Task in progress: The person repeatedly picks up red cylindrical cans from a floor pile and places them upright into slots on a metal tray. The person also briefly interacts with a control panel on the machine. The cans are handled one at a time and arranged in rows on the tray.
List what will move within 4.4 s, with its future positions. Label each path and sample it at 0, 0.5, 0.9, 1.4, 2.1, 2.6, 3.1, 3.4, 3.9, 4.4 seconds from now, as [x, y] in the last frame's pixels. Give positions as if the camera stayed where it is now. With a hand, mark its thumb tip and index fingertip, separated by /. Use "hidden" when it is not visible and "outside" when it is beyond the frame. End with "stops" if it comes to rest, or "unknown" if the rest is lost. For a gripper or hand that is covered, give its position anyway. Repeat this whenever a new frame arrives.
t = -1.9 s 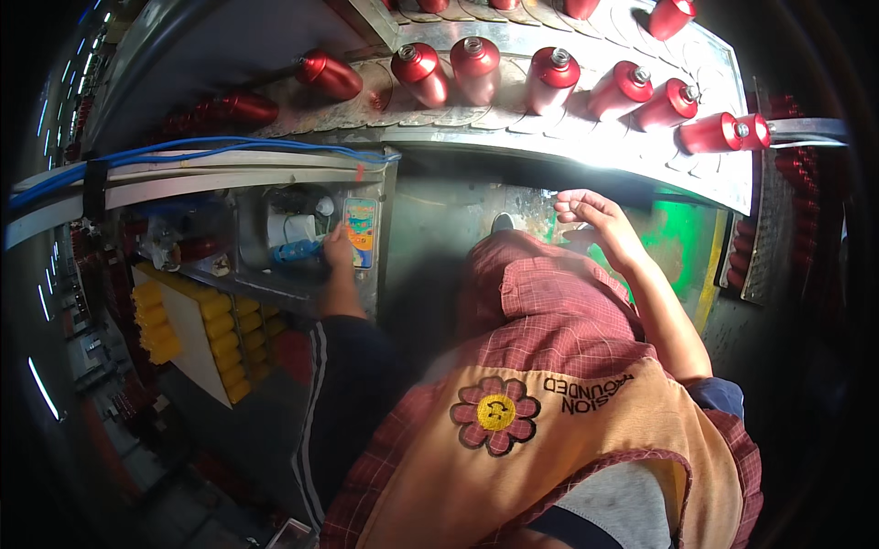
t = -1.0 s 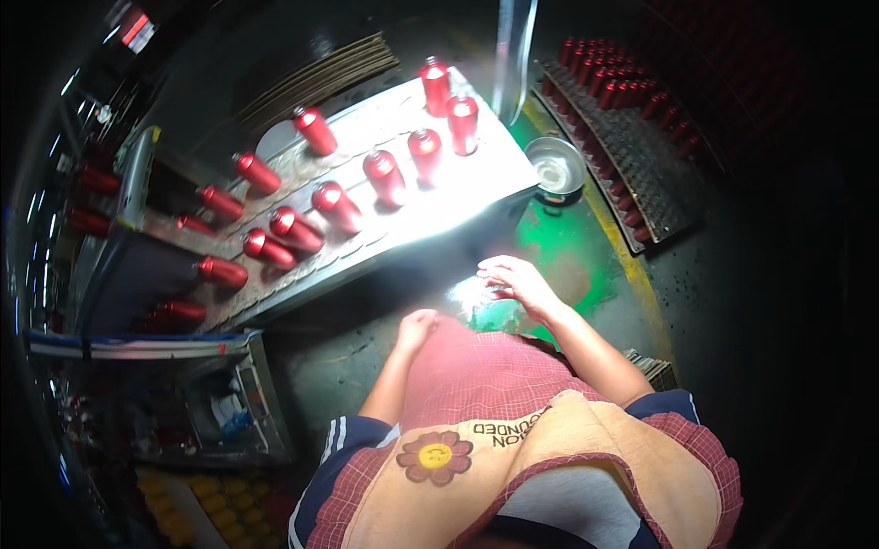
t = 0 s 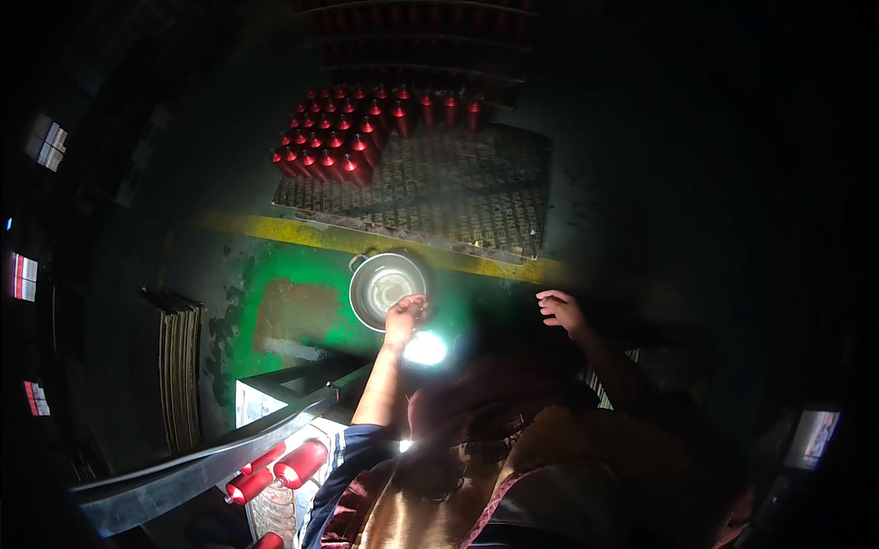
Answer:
red metal bottle: [404, 119] [404, 119] [404, 119] [390, 108] [387, 272] [378, 343] [380, 332] [354, 239] [322, 180] [321, 176]
red metal bottle: [474, 113] [474, 113] [474, 113] [479, 96] [446, 214] [415, 275] [418, 261] [418, 170] [422, 141] hidden
left hand: [420, 299]/[425, 299] [384, 301]/[386, 298] [407, 166]/[394, 152] [405, 109]/[404, 95] [362, 246]/[376, 248] [363, 318]/[378, 307] [365, 315]/[382, 305] [333, 240]/[328, 240] [331, 185]/[323, 174] [365, 169]/[362, 158]
right hand: [541, 300]/[536, 298] [496, 179]/[496, 162] [471, 121]/[473, 104] [470, 104]/[469, 93] [446, 193]/[439, 200] [390, 264]/[383, 277] [401, 243]/[394, 255] [422, 178]/[411, 169] [424, 154]/[410, 143] [362, 155]/[350, 148]

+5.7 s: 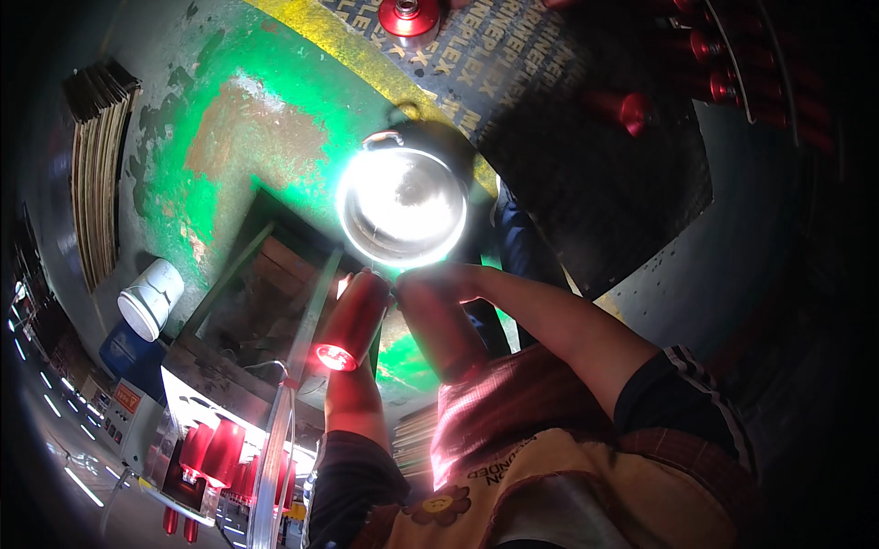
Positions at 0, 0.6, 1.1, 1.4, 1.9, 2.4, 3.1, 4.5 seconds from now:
red metal bottle: [350, 320] [417, 130] [480, 100] [522, 83] stops
red metal bottle: [442, 327] [565, 173] [595, 176] stops
red metal bottle: outside outside outside outside outside [348, 300] [343, 317] [467, 53]
red metal bottle: [721, 78] [721, 78] [721, 78] [707, 74] [712, 141] [473, 320] [452, 324] [669, 173]
red metal bottle: [703, 38] [703, 38] [703, 38] [703, 38] [703, 38] hidden hidden [682, 29]
left hand: [342, 275]/[363, 268] [442, 143]/[436, 118] [520, 86]/[536, 58] outside outside [338, 241]/[369, 239] [338, 275]/[356, 274] outside
right hand: [418, 278]/[396, 289] [551, 200]/[545, 189] [607, 176]/[617, 155] [679, 72]/[695, 57] [726, 170]/[733, 155] [468, 260]/[435, 255] [455, 265]/[432, 266] [659, 29]/[676, 13]

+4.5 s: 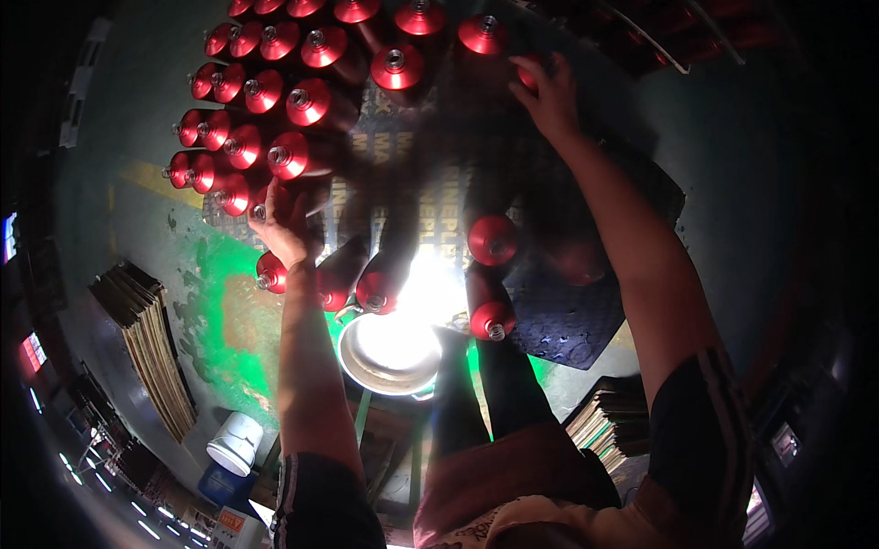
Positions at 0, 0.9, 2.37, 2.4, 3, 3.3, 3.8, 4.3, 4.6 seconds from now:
red metal bottle: [271, 209] [355, 448] [425, 317] [427, 316] [434, 330] stops
red metal bottle: [529, 75] [429, 439] [568, 318] [570, 316] [568, 325] stops
red metal bottle: [290, 155] [290, 155] [290, 155] [290, 155] [291, 156] [293, 158] [318, 394] [368, 448] [370, 449]
red metal bottle: [482, 34] hidden hidden hidden [479, 45] [493, 51] [557, 309] [428, 448] [425, 447]
left hand: [299, 201]/[272, 180] [325, 422]/[339, 405] [447, 328]/[443, 308] [448, 331]/[447, 310] [322, 159]/[304, 134] [323, 156]/[307, 136] [252, 386]/[262, 351] [346, 414]/[369, 410] [349, 419]/[368, 412]
right hand: [513, 91]/[517, 57] [428, 396]/[410, 391] [556, 325]/[558, 312] [558, 326]/[559, 314] [464, 65]/[461, 33] [477, 67]/[472, 46] [621, 268]/[593, 219] [404, 410]/[391, 414] [396, 414]/[385, 417]

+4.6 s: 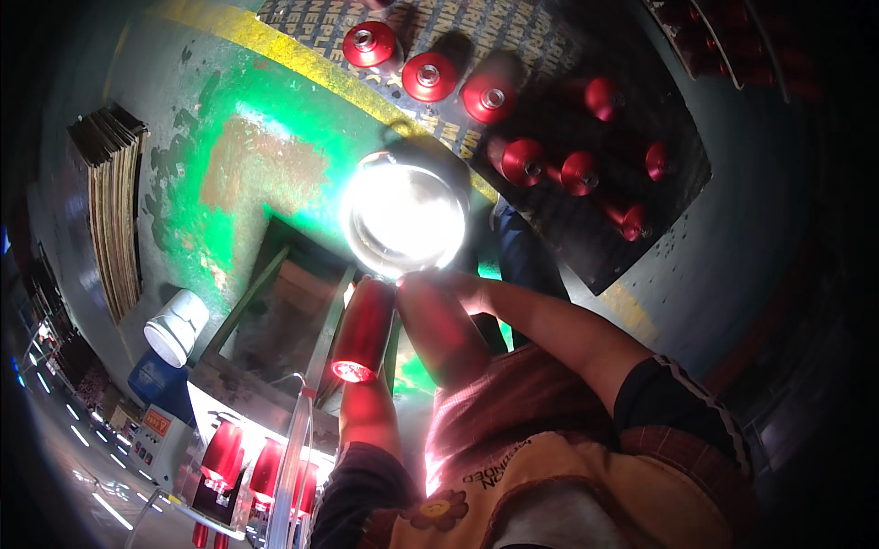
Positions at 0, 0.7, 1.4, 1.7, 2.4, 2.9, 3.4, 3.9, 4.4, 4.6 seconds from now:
red metal bottle: [363, 329] [381, 132] [549, 30] stops
red metal bottle: [442, 329] [674, 87] [663, 78] stops
red metal bottle: outside outside outside outside [358, 271] [351, 331] [350, 331] [506, 237] [559, 229] [575, 231]
red metal bottle: outside outside outside outside [580, 208] [445, 331] [442, 339] [591, 255] [606, 246] [600, 250]
left hand: [341, 288]/[372, 279] [275, 89]/[313, 55] outside outside [347, 225]/[345, 210] [330, 298]/[356, 284] [339, 289]/[360, 280] [497, 241]/[505, 220] [561, 237]/[570, 231] [580, 239]/[586, 228]
right hand: [415, 281]/[395, 287] [744, 94]/[731, 67] [630, 49]/[631, 20] outside [605, 152]/[561, 134] [419, 276]/[399, 289] [427, 281]/[407, 287] [583, 264]/[594, 249] [592, 255]/[600, 248] [593, 244]/[603, 236]

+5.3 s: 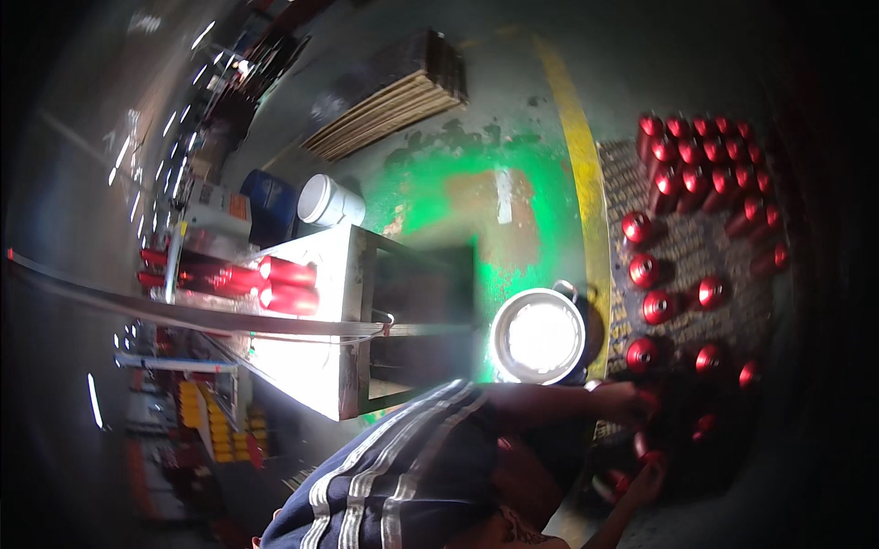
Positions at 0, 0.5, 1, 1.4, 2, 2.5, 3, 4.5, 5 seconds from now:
red metal bottle: hidden hidden [332, 535] [297, 519] [262, 488] [241, 438] [220, 380] [187, 321] [237, 272]
red metal bottle: [615, 483] [583, 514] [480, 523] [361, 495] [287, 441] [280, 410] [254, 419] [262, 262] [262, 262]
red metal bottle: [643, 402] [406, 500] [303, 516] [272, 500] [236, 468] [222, 415] [202, 362] [197, 333] [197, 333]
red metal bottle: [648, 446] [573, 483] [428, 510] [316, 483] [260, 439] [246, 399] [209, 383] [189, 305] [189, 305]
left hand: [634, 426]/[640, 420] [439, 487]/[444, 470] [332, 503]/[329, 495] [301, 495]/[300, 488] [266, 469]/[262, 465] [251, 420]/[249, 415] [231, 363]/[231, 358] [176, 301]/[179, 298] [225, 245]/[228, 244]
right hand: [651, 463]/[657, 461] [593, 475]/[596, 470] [459, 498]/[458, 487] [339, 483]/[339, 471] [261, 445]/[261, 439] [260, 405]/[259, 398] [256, 394]/[257, 383] [251, 243]/[249, 230] [228, 295]/[227, 281]

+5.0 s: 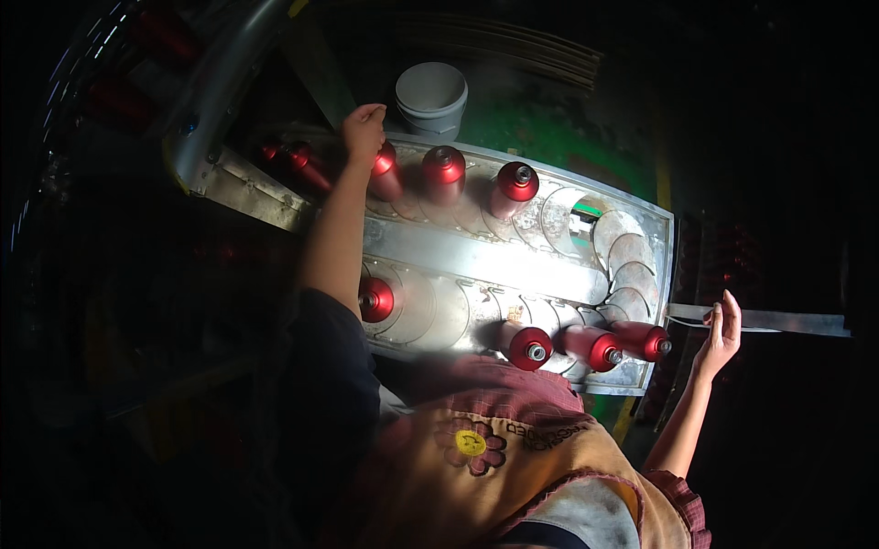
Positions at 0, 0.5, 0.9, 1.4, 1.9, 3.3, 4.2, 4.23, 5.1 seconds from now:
red metal bottle: [382, 172] [321, 200] [321, 200] [321, 200] hidden hidden hidden hidden hidden
red metal bottle: hidden [378, 333] [426, 306] [473, 316] [482, 347] hidden hidden hidden hidden
left hand: [384, 108]/[387, 108] [389, 291]/[391, 268] [441, 302]/[426, 280] [486, 310]/[476, 293] [540, 397]/[541, 395] [496, 118]/[497, 122] [409, 17]/[411, 20] [404, 16]/[406, 19] [351, 5]/[353, 8]
right hand: [716, 308]/[724, 293] [662, 366]/[668, 353] [651, 357]/[653, 345] [655, 423]/[658, 413] [665, 448]/[669, 443] [691, 104]/[688, 95] outside outside outside

